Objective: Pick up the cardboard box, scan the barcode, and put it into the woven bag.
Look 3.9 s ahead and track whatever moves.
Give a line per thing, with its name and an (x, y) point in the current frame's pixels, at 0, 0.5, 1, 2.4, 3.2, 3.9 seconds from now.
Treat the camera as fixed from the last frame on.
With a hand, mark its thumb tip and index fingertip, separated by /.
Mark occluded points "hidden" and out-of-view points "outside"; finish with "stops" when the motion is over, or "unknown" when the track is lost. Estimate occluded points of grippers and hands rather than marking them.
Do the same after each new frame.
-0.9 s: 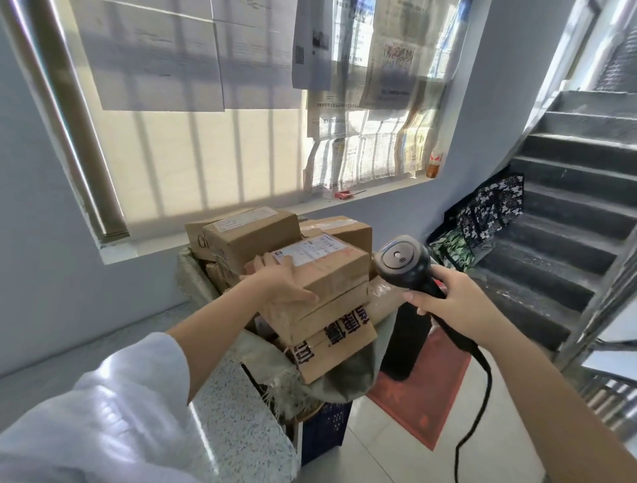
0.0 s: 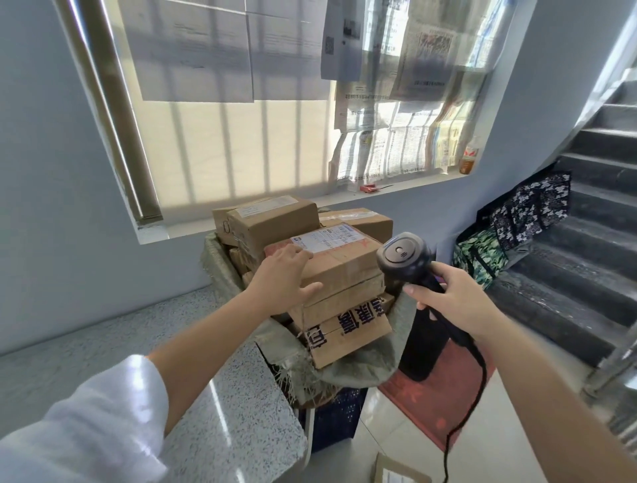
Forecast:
black corded barcode scanner: (418, 271) (394, 291) (421, 333) (437, 478) outside (455, 445)
flat cardboard box with white label and small sticker: (401, 473) (401, 473) (401, 473) (401, 473) outside (434, 442)
left hand: (325, 280)/(314, 249) (295, 317)/(281, 282) (340, 351)/(331, 307) (392, 466)/(382, 445) outside/(370, 470) (409, 444)/(401, 420)
right hand: (400, 286)/(405, 276) (379, 309)/(379, 292) (400, 354)/(404, 337) outside/(434, 482) outside (449, 457)/(451, 441)

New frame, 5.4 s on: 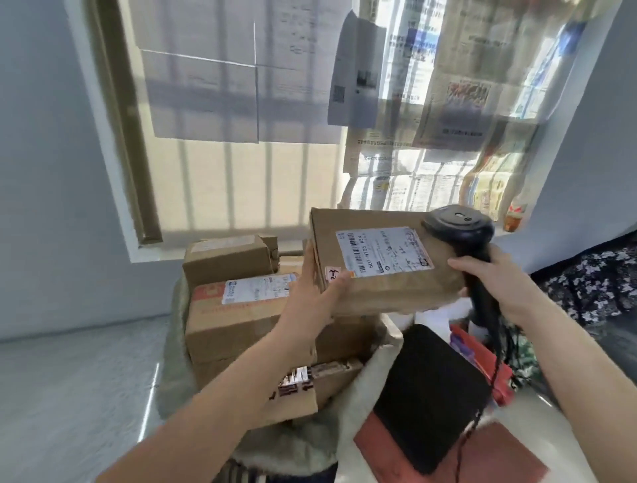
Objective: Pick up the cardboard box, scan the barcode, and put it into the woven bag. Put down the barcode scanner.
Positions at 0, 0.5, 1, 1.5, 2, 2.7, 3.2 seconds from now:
black corded barcode scanner: (468, 244) (345, 221) (324, 234) (296, 250) (68, 323) (47, 427) (55, 472)
flat cardboard box with white label and small sticker: (386, 259) (272, 258) (261, 266) (255, 267) (310, 256) (310, 256) hidden
left hand: (351, 267)/(324, 235) (229, 235)/(218, 236) (225, 258)/(198, 242) (193, 297)/(158, 266) outside outside outside
right hand: (446, 259)/(447, 245) (329, 234)/(329, 231) (309, 252)/(313, 228) (275, 286)/(287, 246) (26, 374)/(72, 320) (19, 458)/(62, 430) outside/(71, 472)

